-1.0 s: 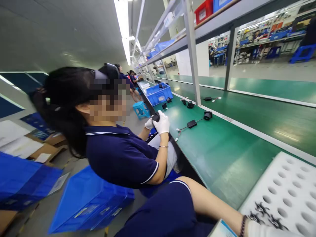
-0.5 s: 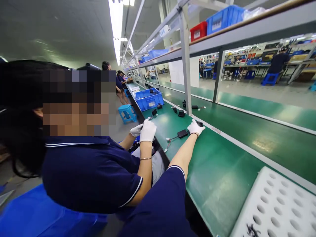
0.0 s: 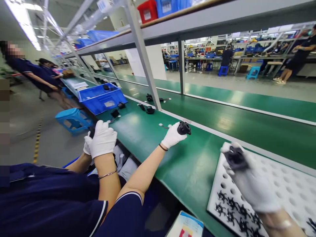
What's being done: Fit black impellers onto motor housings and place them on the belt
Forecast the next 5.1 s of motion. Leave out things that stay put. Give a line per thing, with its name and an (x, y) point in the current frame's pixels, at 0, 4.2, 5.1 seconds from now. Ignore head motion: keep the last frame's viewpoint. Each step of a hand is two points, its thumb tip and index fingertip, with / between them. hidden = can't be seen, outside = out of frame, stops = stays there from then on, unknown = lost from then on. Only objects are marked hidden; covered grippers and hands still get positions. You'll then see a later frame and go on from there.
black motor housing with cable: (184, 128) (196, 122) (196, 122)
black pump cover with shaft: hidden outside (287, 220)
black impeller rotor: hidden outside (241, 198)
left hand: (186, 135)/(185, 126) outside (238, 205)/(242, 172)
right hand: (241, 149)/(230, 143) outside (283, 221)/(276, 200)

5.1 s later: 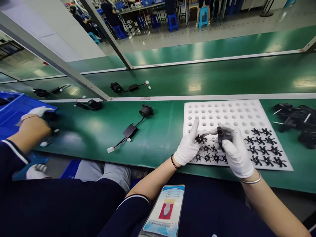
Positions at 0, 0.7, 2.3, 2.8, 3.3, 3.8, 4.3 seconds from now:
black pump cover with shaft: (225, 136) (222, 137) (236, 140) (239, 144) (229, 134) (239, 128) (203, 120)
black impeller rotor: (201, 139) (210, 140) (212, 140) (214, 142) (219, 140) hidden hidden
left hand: (200, 144)/(198, 119) (206, 146)/(211, 124) (218, 147)/(216, 127) (220, 150)/(217, 128) (222, 145)/(223, 126) (193, 132)/(194, 122) (125, 107)/(122, 105)
right hand: (220, 139)/(220, 127) (218, 140)/(218, 126) (222, 152)/(238, 128) (224, 155)/(242, 130) (229, 137)/(225, 126) (248, 119)/(230, 125) (209, 109)/(198, 113)

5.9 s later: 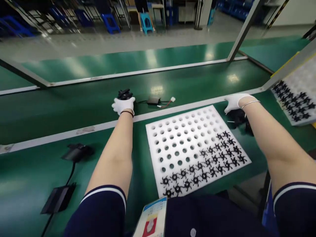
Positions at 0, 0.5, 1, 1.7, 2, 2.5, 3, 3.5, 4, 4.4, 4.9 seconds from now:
black motor housing with cable: (125, 97) outside stops
black pump cover with shaft: hidden (269, 108) (258, 139) (236, 145) (222, 143) (217, 143) (213, 155) (203, 176) (202, 166) (202, 161) (195, 158)
black impeller rotor: (203, 153) (200, 151) (197, 148) (195, 152) (197, 157) (185, 150) (178, 156) (182, 158) (185, 157) (186, 159) (180, 152)
left hand: (137, 93)/(130, 95) (200, 153)/(196, 155) (200, 151)/(200, 152) (213, 183)/(200, 155) (209, 176)/(205, 165) (185, 158)/(191, 162) (191, 171)/(179, 147) (183, 171)/(180, 146) (180, 173)/(187, 145) (182, 173)/(187, 152) (186, 167)/(175, 151)
right hand: (224, 113)/(222, 102) (268, 110)/(273, 99) (249, 135)/(252, 134) (241, 137)/(231, 140) (226, 132)/(219, 140) (215, 138)/(211, 136) (226, 151)/(210, 144) (196, 188)/(200, 165) unknown

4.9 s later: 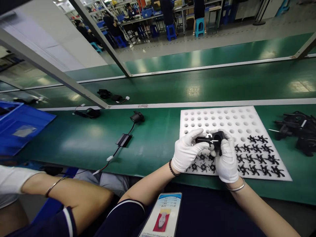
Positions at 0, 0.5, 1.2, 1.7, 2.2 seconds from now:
black motor housing with cable: (138, 118) (138, 118) (140, 118) (148, 120) (160, 56)
black pump cover with shaft: (218, 142) (201, 141) (178, 128) (155, 116) (160, 46)
left hand: (208, 144)/(201, 130) (203, 157)/(195, 126) (145, 124)/(137, 114) (161, 126)/(150, 113) (171, 62)/(143, 40)
right hand: (222, 139)/(220, 130) (209, 128)/(203, 129) (180, 116)/(175, 120) (151, 127)/(160, 106) (197, 87)/(199, 88)

